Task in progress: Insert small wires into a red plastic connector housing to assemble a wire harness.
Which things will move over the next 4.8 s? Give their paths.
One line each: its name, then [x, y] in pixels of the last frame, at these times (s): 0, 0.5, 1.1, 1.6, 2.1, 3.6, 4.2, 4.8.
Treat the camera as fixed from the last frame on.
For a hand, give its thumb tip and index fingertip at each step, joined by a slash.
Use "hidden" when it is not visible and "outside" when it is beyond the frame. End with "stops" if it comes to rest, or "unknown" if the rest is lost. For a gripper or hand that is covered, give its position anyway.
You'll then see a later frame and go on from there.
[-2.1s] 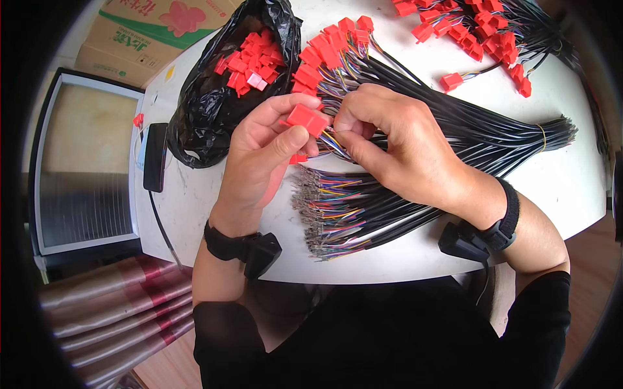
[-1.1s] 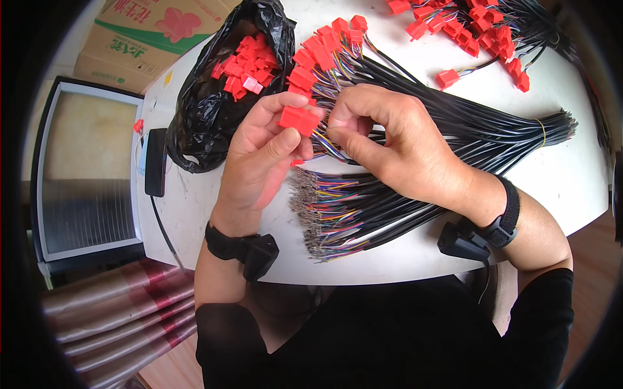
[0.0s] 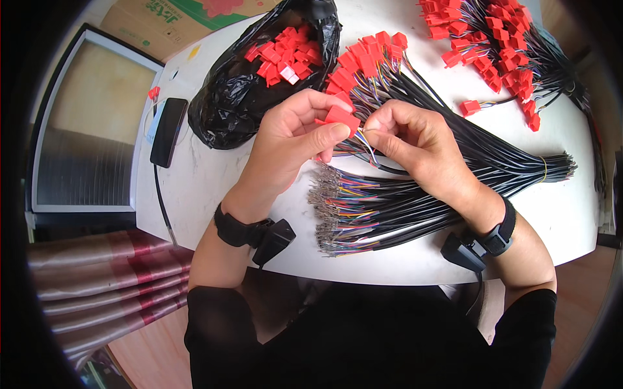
black cable with colored wire ends: [375, 162] [382, 155] [379, 137] [378, 132] [380, 134] [382, 136] [391, 134] [388, 136]
left hand: [341, 125]/[343, 106] [337, 110]/[338, 109] [341, 103]/[345, 108] [336, 98]/[341, 114] [335, 97]/[340, 112] [332, 98]/[343, 104] [327, 99]/[346, 108] [333, 102]/[345, 112]
right hand: [369, 140]/[369, 140] [366, 120]/[364, 123] [364, 139]/[368, 142] [364, 131]/[369, 134] [369, 137]/[373, 141] [373, 138]/[378, 138] [384, 136]/[391, 146] [381, 139]/[383, 147]

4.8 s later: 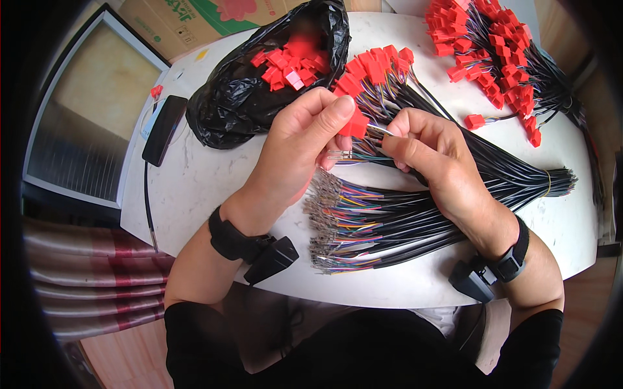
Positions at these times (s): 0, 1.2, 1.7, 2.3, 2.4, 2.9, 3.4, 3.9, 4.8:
red plastic connector housing: [353, 124] [355, 125] [353, 118] [352, 120] [354, 122] [357, 121] [359, 126] [365, 106] [358, 105]
black cable with colored wire ends: [397, 139] [394, 140] [392, 139] [392, 148] [391, 150] [394, 149] [394, 151] [397, 147] [386, 163]
left hand: [341, 99]/[353, 113] [341, 105]/[356, 114] [356, 122]/[360, 114] [346, 113]/[362, 112] [346, 115]/[362, 114] [352, 119]/[368, 119] [355, 120]/[370, 122] [343, 117]/[338, 94] [356, 131]/[365, 125]
right hand: [389, 142]/[391, 152] [385, 145]/[389, 147] [379, 140]/[382, 143] [382, 151]/[389, 152] [379, 152]/[388, 157] [378, 147]/[385, 147] [377, 148]/[382, 151] [381, 132]/[385, 140] [386, 132]/[376, 136]

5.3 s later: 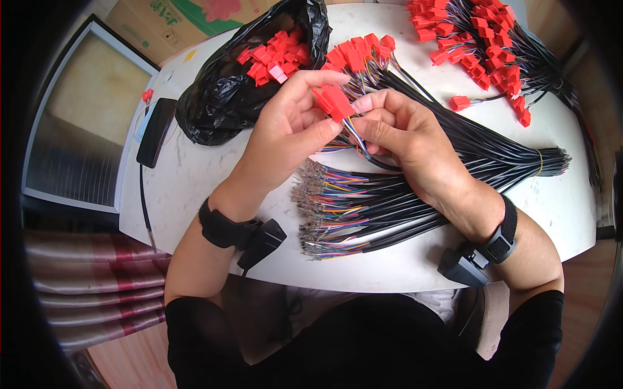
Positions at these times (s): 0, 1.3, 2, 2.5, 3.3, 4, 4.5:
red plastic connector housing: [334, 103] [329, 112] [328, 111] [326, 109] [320, 110] [331, 111] [332, 111]
left hand: [339, 120]/[344, 81] [329, 115]/[338, 94] [334, 113]/[343, 100] [329, 111]/[342, 97] [318, 119]/[328, 92] [332, 117]/[347, 97] [332, 107]/[348, 104]
right hand: [360, 119]/[358, 116] [361, 116]/[354, 128] [364, 118]/[361, 123] [365, 116]/[363, 124] [366, 128]/[362, 137] [356, 133]/[355, 143] [359, 139]/[358, 142]

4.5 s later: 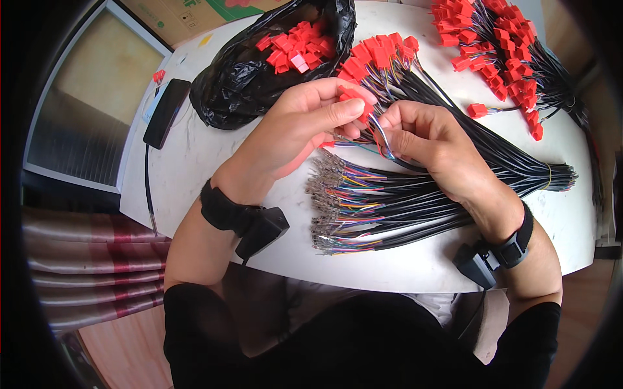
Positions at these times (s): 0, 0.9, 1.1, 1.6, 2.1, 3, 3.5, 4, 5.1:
black cable with colored wire ends: [391, 157] [395, 172] [391, 163] [384, 157] [381, 163] stops
left hand: [359, 101]/[372, 99] [367, 118]/[387, 98] [358, 116]/[378, 92] [349, 119]/[365, 94] [353, 130]/[366, 94] [345, 131]/[361, 99] [351, 133]/[369, 100] [350, 134]/[364, 103] [349, 134]/[363, 103]
right hand: [381, 136]/[379, 138] [389, 146]/[383, 153] [383, 142]/[380, 148] [383, 130]/[384, 136] [380, 135]/[384, 143] [382, 138]/[382, 147] [380, 139]/[379, 146] stops

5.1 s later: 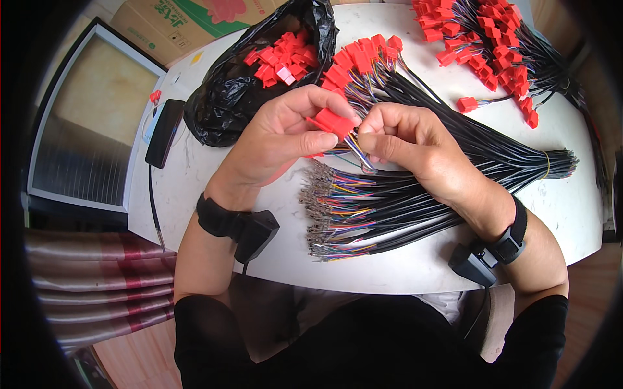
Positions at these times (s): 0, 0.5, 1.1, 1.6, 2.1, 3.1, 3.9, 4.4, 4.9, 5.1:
red plastic connector housing: [334, 124] [330, 111] [331, 113] [333, 116] [329, 116] [331, 122] [329, 113] [329, 116] [327, 120] [324, 125]
black cable with colored wire ends: [372, 168] [371, 155] [370, 158] [371, 161] [371, 160] [371, 164] [373, 156] [375, 157] [373, 162] [369, 165]
left hand: [333, 144]/[345, 111] [331, 127]/[343, 98] [331, 127]/[342, 96] [335, 132]/[344, 99] [334, 133]/[343, 100] [332, 138]/[346, 105] [333, 129]/[344, 94] [333, 134]/[346, 99] [330, 138]/[344, 104] [325, 140]/[344, 108]
right hand: [364, 142]/[363, 148] [369, 131]/[366, 129] [372, 131]/[375, 136] unknown

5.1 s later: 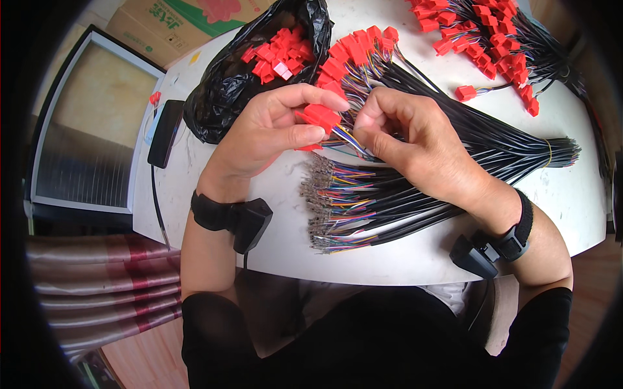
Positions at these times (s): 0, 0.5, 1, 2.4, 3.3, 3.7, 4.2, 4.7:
red plastic connector housing: [320, 118] [323, 112] [320, 117] [339, 114] [332, 112] [323, 115] [318, 115] [324, 112]
left hand: [322, 132]/[340, 100] [324, 127]/[339, 94] [325, 132]/[343, 99] [338, 124]/[349, 91] [338, 119]/[344, 92] [340, 120]/[344, 115] [338, 114]/[339, 114] [329, 128]/[337, 102]
right hand: [367, 134]/[370, 138] [362, 127]/[368, 131] [363, 130]/[368, 133] [358, 122]/[354, 113] [365, 116]/[359, 120] [357, 127]/[353, 134] [358, 125]/[360, 126] [372, 121]/[373, 125]

